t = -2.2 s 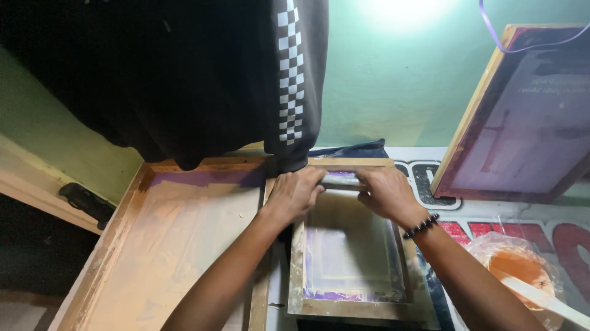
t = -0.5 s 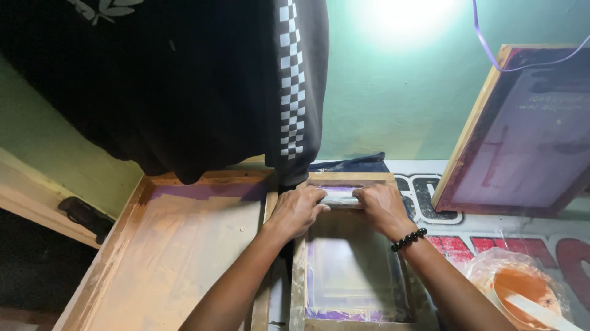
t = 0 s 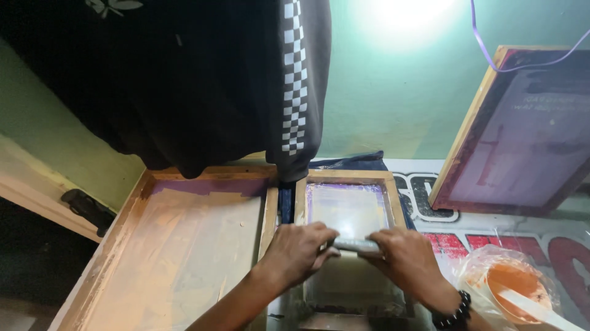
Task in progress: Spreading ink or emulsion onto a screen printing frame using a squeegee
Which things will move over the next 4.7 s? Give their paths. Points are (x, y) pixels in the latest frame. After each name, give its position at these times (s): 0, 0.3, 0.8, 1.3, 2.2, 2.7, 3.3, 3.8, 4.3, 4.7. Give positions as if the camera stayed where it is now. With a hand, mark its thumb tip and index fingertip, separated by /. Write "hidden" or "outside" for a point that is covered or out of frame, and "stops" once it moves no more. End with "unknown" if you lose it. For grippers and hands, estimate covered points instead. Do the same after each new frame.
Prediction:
metal-handled squeegee: (354, 246) (344, 244) (341, 190) (354, 255) (341, 193) (352, 230) (347, 225) (342, 224) (344, 217) (346, 205)
left hand: (337, 253)/(333, 246) (325, 259)/(327, 247) (325, 196)/(325, 190) (340, 263)/(332, 256) (324, 201)/(323, 195) (335, 235)/(335, 226) (328, 230)/(325, 224) (326, 230)/(325, 223) (327, 232)/(326, 222) (325, 209)/(325, 201)
right hand: (362, 255)/(368, 247) (363, 243)/(360, 243) (352, 193)/(361, 196) (368, 270)/(379, 260) (359, 209)/(365, 202) (361, 240)/(366, 229) (382, 236)/(373, 235) (361, 229)/(367, 230) (362, 217)/(357, 214) (369, 221)/(367, 213)

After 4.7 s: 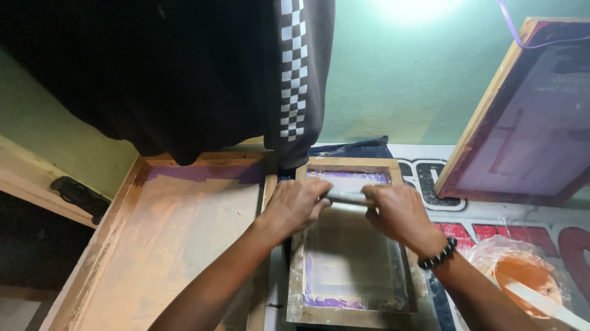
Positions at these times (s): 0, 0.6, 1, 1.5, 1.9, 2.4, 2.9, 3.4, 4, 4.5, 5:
metal-handled squeegee: (348, 199) (348, 243) (353, 282) (400, 241) (396, 266) (396, 272) (398, 276) (397, 276) (400, 280) (406, 280) (463, 309)
left hand: (326, 203)/(326, 194) (328, 251)/(331, 242) (335, 296)/(333, 279) (329, 307)/(324, 270) outside/(380, 318) outside/(380, 328) (350, 320)/(381, 311) (339, 284)/(371, 273) (324, 256)/(363, 246) (324, 227)/(344, 212) (383, 252)/(364, 197)
right hand: (372, 214)/(371, 206) (371, 251)/(376, 252) (382, 285)/(384, 284) (407, 245)/(401, 241) (405, 266)/(396, 264) (404, 272)/(397, 272) (407, 276)/(401, 276) (405, 276)/(396, 269) (409, 280)/(398, 273) (418, 279)/(406, 276) (482, 318)/(480, 283)

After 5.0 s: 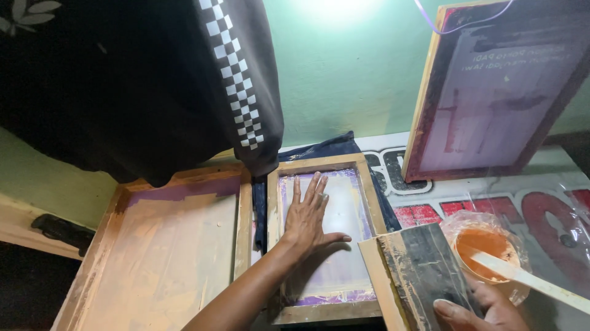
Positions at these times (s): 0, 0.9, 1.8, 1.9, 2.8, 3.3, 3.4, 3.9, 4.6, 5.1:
metal-handled squeegee: (422, 287) (428, 284) (351, 196) (337, 181) (319, 212) (319, 221) (313, 198) (315, 209) (315, 204) (308, 202)
left hand: (350, 243)/(330, 193) (269, 221)/(281, 209) (254, 237)/(291, 241) (279, 234)/(287, 225) (290, 233)/(301, 215) (296, 241)/(301, 228) (292, 214)/(297, 204) (294, 224)/(303, 218) (294, 222)/(297, 208) (283, 218)/(291, 213)
right hand: (436, 292)/(438, 260) (445, 294)/(440, 256) (370, 219)/(371, 206) (354, 201)/(346, 172) (341, 219)/(340, 215) (339, 227)/(335, 222) (334, 204)/(330, 201) (335, 214)/(325, 204) (334, 210)/(329, 205) (326, 204)/(318, 197)

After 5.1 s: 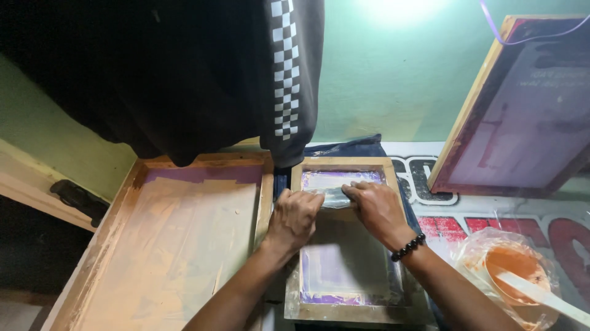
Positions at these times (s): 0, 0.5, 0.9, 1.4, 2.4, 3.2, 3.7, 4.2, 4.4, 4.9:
metal-handled squeegee: (336, 198) (342, 203) (344, 204) (335, 183) (341, 194) (336, 188) (353, 250) (348, 241) (346, 195) (349, 247)
left hand: (309, 211)/(318, 207) (321, 216)/(332, 210) (317, 212)/(327, 206) (314, 191)/(322, 186) (323, 204)/(326, 200) (312, 199)/(319, 193) (325, 262)/(332, 250) (321, 252)/(337, 241) (314, 205)/(333, 191) (325, 254)/(330, 247)
right hand: (354, 203)/(346, 194) (362, 206)/(351, 199) (364, 209)/(355, 205) (351, 183)/(349, 185) (361, 204)/(354, 193) (353, 191)/(360, 193) (379, 253)/(380, 250) (383, 248)/(361, 237) (370, 205)/(362, 196) (368, 247)/(369, 247)

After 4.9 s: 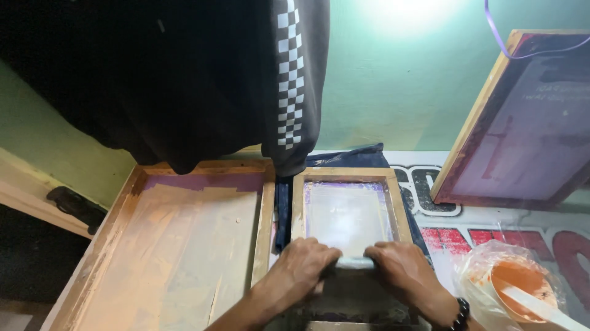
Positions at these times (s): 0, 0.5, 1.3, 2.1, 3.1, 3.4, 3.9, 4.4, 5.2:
metal-handled squeegee: (353, 263) (346, 235) (345, 235) (350, 259) (348, 215) (352, 263) (338, 205) (356, 254) (337, 196)
left hand: (328, 270)/(334, 264) (308, 252)/(325, 246) (319, 235)/(323, 241) (315, 264)/(332, 258) (317, 226)/(337, 213) (321, 273)/(331, 267) (317, 215)/(320, 208) (327, 260)/(336, 252) (317, 205)/(321, 195)
right hand: (372, 263)/(373, 263) (374, 242)/(357, 222) (364, 228)/(375, 241) (383, 270)/(364, 254) (373, 229)/(360, 205) (386, 272)/(369, 261) (353, 203)/(364, 210) (366, 267)/(370, 252) (356, 202)/(362, 202)

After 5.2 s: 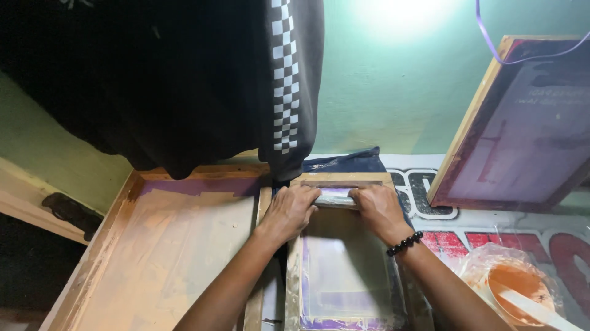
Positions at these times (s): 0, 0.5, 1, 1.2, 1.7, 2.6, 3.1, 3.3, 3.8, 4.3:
metal-handled squeegee: (336, 199) (353, 281) (348, 262) (339, 199) (349, 283) (336, 197) (351, 291) (344, 220) (342, 210) (352, 286)
left hand: (315, 208)/(319, 198) (323, 300)/(332, 278) (326, 272)/(324, 267) (317, 210)/(322, 198) (327, 290)/(323, 291) (314, 205)/(320, 194) (320, 306)/(325, 294) (316, 231)/(331, 214) (317, 216)/(317, 216) (330, 294)/(326, 292)
right hand: (355, 204)/(360, 205) (377, 287)/(371, 276) (387, 270)/(372, 261) (364, 216)/(366, 206) (374, 287)/(372, 283) (360, 203)/(360, 202) (383, 300)/(376, 292) (370, 232)/(357, 208) (374, 218)/(361, 212) (389, 292)/(379, 285)

